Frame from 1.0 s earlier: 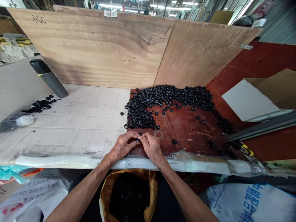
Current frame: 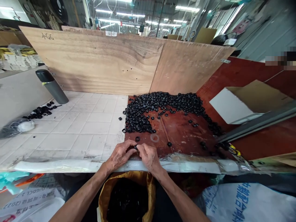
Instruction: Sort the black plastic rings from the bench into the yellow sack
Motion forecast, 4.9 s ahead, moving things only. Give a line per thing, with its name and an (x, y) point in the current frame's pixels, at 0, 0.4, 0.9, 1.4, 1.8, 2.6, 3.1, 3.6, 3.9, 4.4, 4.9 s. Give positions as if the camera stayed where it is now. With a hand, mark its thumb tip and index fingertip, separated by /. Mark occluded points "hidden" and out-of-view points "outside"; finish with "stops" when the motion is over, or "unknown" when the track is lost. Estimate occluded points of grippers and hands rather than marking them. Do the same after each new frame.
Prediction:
black plastic ring: (136, 148) (135, 162) (131, 176) hidden hidden hidden hidden hidden hidden hidden hidden
black plastic ring: (137, 139) (137, 139) (137, 139) (137, 139) (137, 139) (136, 139) (137, 140) (136, 138) (137, 140) (138, 146) (135, 170)
left hand: (136, 150)/(138, 146) (135, 165)/(137, 161) (130, 180)/(133, 176) (126, 205)/(138, 206) (139, 143)/(136, 137) (136, 142)/(136, 138) (136, 142)/(138, 139) (136, 141)/(136, 138) (137, 142)/(137, 139) (138, 149)/(138, 147) (132, 176)/(138, 172)
right hand: (140, 146)/(139, 150) (139, 163)/(137, 162) (133, 181)/(132, 181) (133, 194)/(135, 200) (155, 134)/(154, 126) (139, 142)/(137, 139) (141, 138)/(139, 141) (139, 140)/(139, 143) (141, 139)/(141, 145) (140, 149)/(138, 148) (135, 168)/(139, 176)

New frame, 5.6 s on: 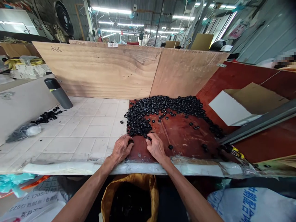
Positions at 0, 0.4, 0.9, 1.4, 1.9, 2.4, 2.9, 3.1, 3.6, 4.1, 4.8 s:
black plastic ring: (149, 138) (137, 143) (136, 143) (136, 143) (137, 143) (136, 142) (136, 150) (135, 166) hidden hidden hidden
black plastic ring: hidden hidden hidden hidden hidden hidden hidden hidden (148, 143) (146, 146) (137, 143)
left hand: (131, 143)/(132, 140) (135, 146)/(134, 141) (136, 146)/(135, 142) (136, 146)/(136, 143) (137, 147)/(136, 143) (135, 144)/(136, 141) (135, 154)/(136, 150) (134, 167)/(135, 165) (136, 137)/(136, 137) (128, 146)/(128, 140) (131, 147)/(132, 142)
right hand: (148, 140)/(146, 136) (139, 144)/(140, 144) (139, 145)/(138, 142) (139, 145)/(138, 144) (140, 143)/(138, 140) (139, 144)/(139, 147) (137, 153)/(137, 152) (139, 159)/(140, 161) (148, 143)/(146, 140) (145, 148)/(143, 143) (138, 147)/(135, 139)

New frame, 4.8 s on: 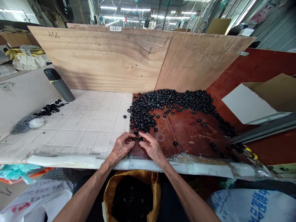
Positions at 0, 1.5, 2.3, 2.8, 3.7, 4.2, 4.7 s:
black plastic ring: (141, 139) (137, 140) (136, 140) (137, 156) hidden hidden hidden
left hand: (135, 143)/(136, 138) (136, 143)/(135, 140) (135, 143)/(135, 140) (136, 160)/(136, 157) (132, 186)/(138, 181) (135, 145)/(133, 141) (137, 139)/(136, 133)
right hand: (141, 143)/(139, 134) (140, 142)/(138, 139) (139, 142)/(138, 142) (140, 155)/(139, 157) (137, 175)/(137, 183) (149, 141)/(150, 138) (145, 137)/(144, 134)

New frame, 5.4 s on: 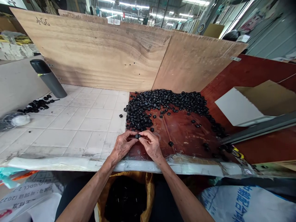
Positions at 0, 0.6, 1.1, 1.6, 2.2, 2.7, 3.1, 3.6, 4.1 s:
black plastic ring: (137, 136) (138, 138) (137, 137) (138, 136) (138, 137) (132, 166) (127, 184) (129, 201) (130, 189)
left hand: (137, 139)/(137, 135) (138, 141)/(139, 137) (138, 139)/(138, 135) (138, 139)/(137, 136) (138, 140)/(138, 136) (132, 170)/(135, 164) (125, 192)/(127, 180) (121, 206)/(132, 199) (129, 193)/(131, 188)
right hand: (141, 138)/(139, 136) (140, 135)/(143, 143) (140, 136)/(140, 140) (141, 137)/(140, 137) (142, 136)/(140, 139) (137, 163)/(135, 169) (130, 185)/(129, 188) (129, 192)/(132, 198) (131, 192)/(132, 193)

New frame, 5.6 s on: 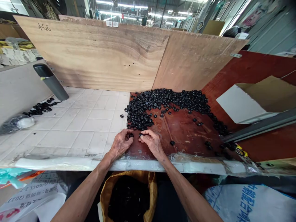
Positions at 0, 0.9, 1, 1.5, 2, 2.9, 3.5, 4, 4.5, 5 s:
black plastic ring: (140, 135) (135, 134) (134, 135) (135, 135) (135, 134) (134, 133) (134, 134) (136, 137) (134, 140) (132, 165)
left hand: (132, 138)/(134, 133) (135, 137)/(135, 133) (134, 138)/(135, 134) (135, 138)/(136, 133) (134, 137)/(134, 132) (134, 136)/(133, 132) (135, 137)/(134, 133) (135, 138)/(138, 135) (135, 142)/(134, 139) (131, 168)/(131, 164)
right hand: (142, 136)/(142, 134) (137, 136)/(136, 136) (137, 134)/(138, 140) (138, 135)/(137, 137) (137, 137)/(137, 138) (137, 137)/(135, 134) (138, 136)/(135, 135) (139, 132)/(140, 142) (136, 141)/(135, 140) (132, 149)/(137, 153)

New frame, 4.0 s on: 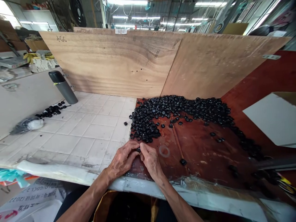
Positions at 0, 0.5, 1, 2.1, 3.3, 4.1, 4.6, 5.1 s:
black plastic ring: (138, 150) (135, 153) (130, 187) hidden hidden hidden hidden hidden
bunch of black plastic rings: (144, 131) (144, 131) (144, 131) (146, 129) (147, 154) (147, 147) stops
black plastic ring: hidden hidden hidden hidden hidden hidden (152, 158) (145, 159)
left hand: (136, 152)/(140, 148) (135, 157)/(135, 152) (128, 190)/(129, 185) (141, 128)/(138, 116) (142, 170)/(137, 154) (145, 169)/(147, 163) (143, 167)/(146, 168) (143, 165)/(141, 159)
right hand: (141, 144)/(143, 157) (138, 155)/(136, 154) (131, 166)/(137, 171) (160, 127)/(159, 128) (159, 153)/(156, 147) (160, 164)/(163, 165) (151, 162)/(147, 158) (147, 162)/(144, 159)

